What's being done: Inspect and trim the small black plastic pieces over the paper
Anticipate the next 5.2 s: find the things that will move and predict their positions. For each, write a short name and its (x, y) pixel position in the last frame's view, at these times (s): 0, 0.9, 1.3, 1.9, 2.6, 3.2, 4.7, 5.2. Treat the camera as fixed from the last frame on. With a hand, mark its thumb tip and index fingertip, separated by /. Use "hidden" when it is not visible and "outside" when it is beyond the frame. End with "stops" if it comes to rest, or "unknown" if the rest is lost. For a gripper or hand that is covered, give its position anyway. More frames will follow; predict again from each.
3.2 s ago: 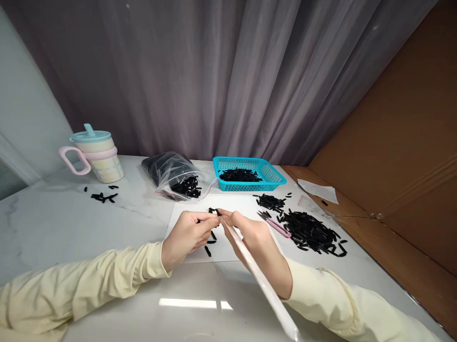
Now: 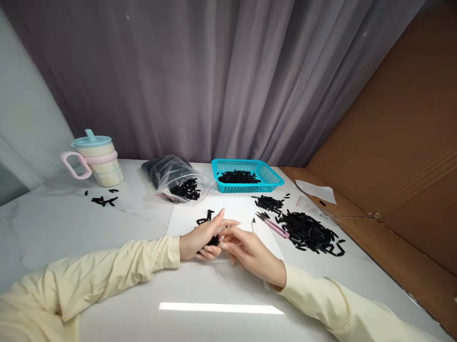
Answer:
left hand: (225, 208)/(241, 238) (231, 235)/(237, 230) (228, 233)/(236, 229) (226, 237)/(236, 230) (224, 236)/(231, 228) (223, 232)/(231, 225) stops
right hand: (222, 241)/(219, 240) (245, 221)/(246, 231) (243, 225)/(244, 236) (247, 222)/(240, 233) (240, 225)/(238, 238) (238, 223)/(235, 238) (237, 226)/(233, 237) (237, 227)/(233, 236)

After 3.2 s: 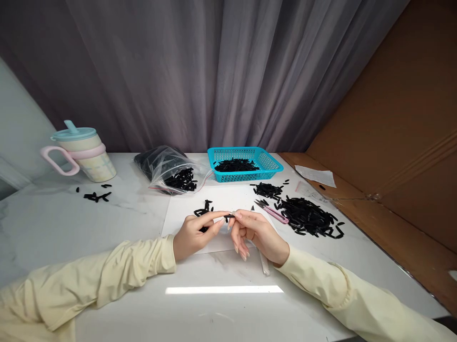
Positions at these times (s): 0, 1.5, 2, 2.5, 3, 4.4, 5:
small black plastic piece: (229, 217) (229, 218) (228, 218) (228, 216) (231, 165) hidden hidden
small black plastic piece: hidden hidden hidden hidden hidden (207, 213) (219, 207)
handful of black plastic pieces: (204, 229) (204, 229) (204, 230) (204, 228) (202, 217) (202, 224) (204, 223)
left hand: (220, 222)/(228, 215) (220, 222)/(229, 215) (220, 222)/(229, 214) (220, 221)/(228, 212) (209, 194)/(223, 203) (214, 194)/(210, 222) (219, 199)/(225, 217)
right hand: (235, 212)/(232, 227) (234, 215)/(231, 226) (234, 216)/(231, 225) (236, 217)/(229, 222) (235, 171)/(227, 165) (210, 217)/(213, 218) (219, 204)/(225, 210)

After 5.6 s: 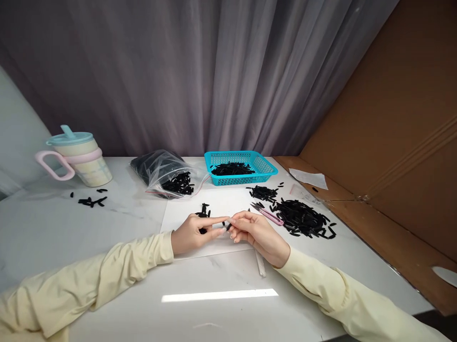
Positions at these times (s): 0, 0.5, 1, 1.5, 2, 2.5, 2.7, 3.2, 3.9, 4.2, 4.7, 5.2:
small black plastic piece: (228, 226) (229, 224) (227, 224) (225, 223) (222, 221) (222, 221) (222, 222) (223, 222) (234, 162) hidden hidden hidden
small black plastic piece: hidden hidden hidden hidden hidden hidden hidden hidden hidden hidden (211, 210) (224, 221)
handful of black plastic pieces: (203, 231) (204, 233) hidden hidden hidden hidden hidden hidden (195, 217) (196, 218) (199, 220) (202, 227)
left hand: (221, 230)/(228, 219) (222, 232)/(228, 218) (219, 227)/(230, 220) (218, 224)/(227, 219) (217, 219)/(212, 232) (217, 219)/(212, 232) (219, 219)/(216, 231) (216, 222)/(221, 225) (204, 192)/(217, 205) (202, 191)/(211, 209) (211, 197)/(221, 203) (220, 226)/(225, 229)
right hand: (229, 219)/(233, 222) (231, 215)/(234, 220) (229, 219)/(225, 221) (228, 221)/(226, 223) (226, 222)/(221, 228) (226, 222)/(222, 227) (227, 222)/(224, 225) (229, 220)/(226, 222) (233, 165)/(235, 158) (206, 210)/(200, 212) (213, 208)/(219, 213) (228, 218)/(232, 226)

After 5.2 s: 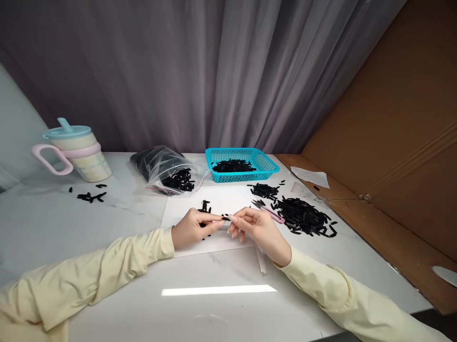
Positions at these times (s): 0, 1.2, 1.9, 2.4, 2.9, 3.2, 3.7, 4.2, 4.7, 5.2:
small black plastic piece: (226, 219) (228, 216) (227, 219) (226, 217) (225, 218) (232, 203) hidden hidden hidden hidden
small black plastic piece: hidden hidden hidden hidden hidden hidden hidden hidden (210, 212) (228, 222)
handful of black plastic pieces: (203, 224) hidden hidden hidden hidden hidden (198, 216) (197, 217) (202, 218) (201, 227)
left hand: (221, 223)/(226, 226) (221, 219)/(227, 217) (220, 221)/(227, 217) (222, 218)/(227, 226) (221, 222)/(227, 217) (216, 207)/(225, 208) (205, 189)/(216, 207) (204, 188)/(202, 211) (214, 195)/(218, 213) (221, 227)/(228, 223)
right hand: (229, 216)/(233, 224) (234, 213)/(228, 222) (232, 219)/(230, 223) (233, 218)/(230, 216) (231, 220)/(231, 214) (237, 203)/(238, 201) (210, 203)/(206, 205) (193, 223)/(195, 218) (214, 207)/(215, 213) (230, 217)/(232, 217)

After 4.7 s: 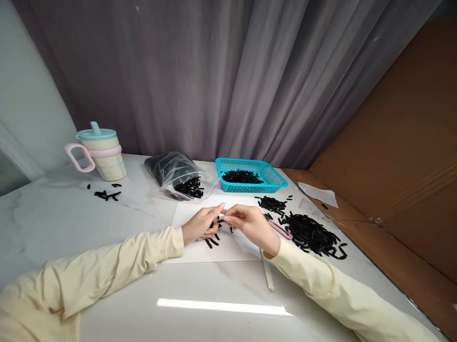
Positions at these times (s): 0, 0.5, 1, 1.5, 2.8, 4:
small black plastic piece: (221, 220) (238, 232) (236, 234) hidden (236, 227) (244, 186)
left hand: (225, 204)/(227, 222) (230, 236)/(236, 233) (232, 233)/(233, 238) (241, 236)/(234, 240) (233, 224)/(231, 231) (222, 206)/(233, 217)
right hand: (224, 216)/(225, 221) (241, 227)/(242, 228) (240, 233)/(233, 223) (238, 240)/(234, 241) (243, 230)/(238, 232) (248, 191)/(244, 192)

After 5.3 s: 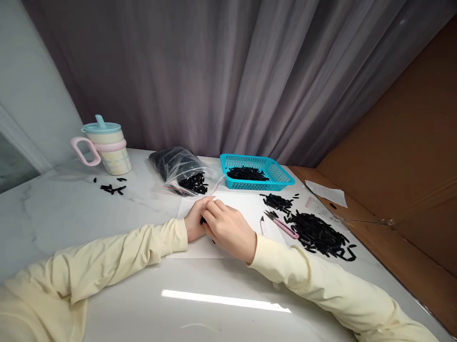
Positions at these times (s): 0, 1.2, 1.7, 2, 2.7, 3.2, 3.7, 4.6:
handful of black plastic pieces: (203, 221) (219, 226) (218, 227) (221, 234) (220, 230) (219, 232) stops
left hand: (216, 196)/(215, 205) (241, 226)/(241, 230) (237, 226)/(239, 229) (237, 233)/(240, 236) (237, 230)/(237, 229) (237, 229)/(243, 225) (236, 232)/(244, 229) (233, 229)/(242, 224)
right hand: (204, 221)/(205, 220) (250, 226)/(248, 221) (246, 224)/(244, 224) (244, 222)/(249, 222) (245, 234)/(239, 222) (247, 231)/(248, 208) (248, 232)/(248, 208) (247, 228)/(243, 226)

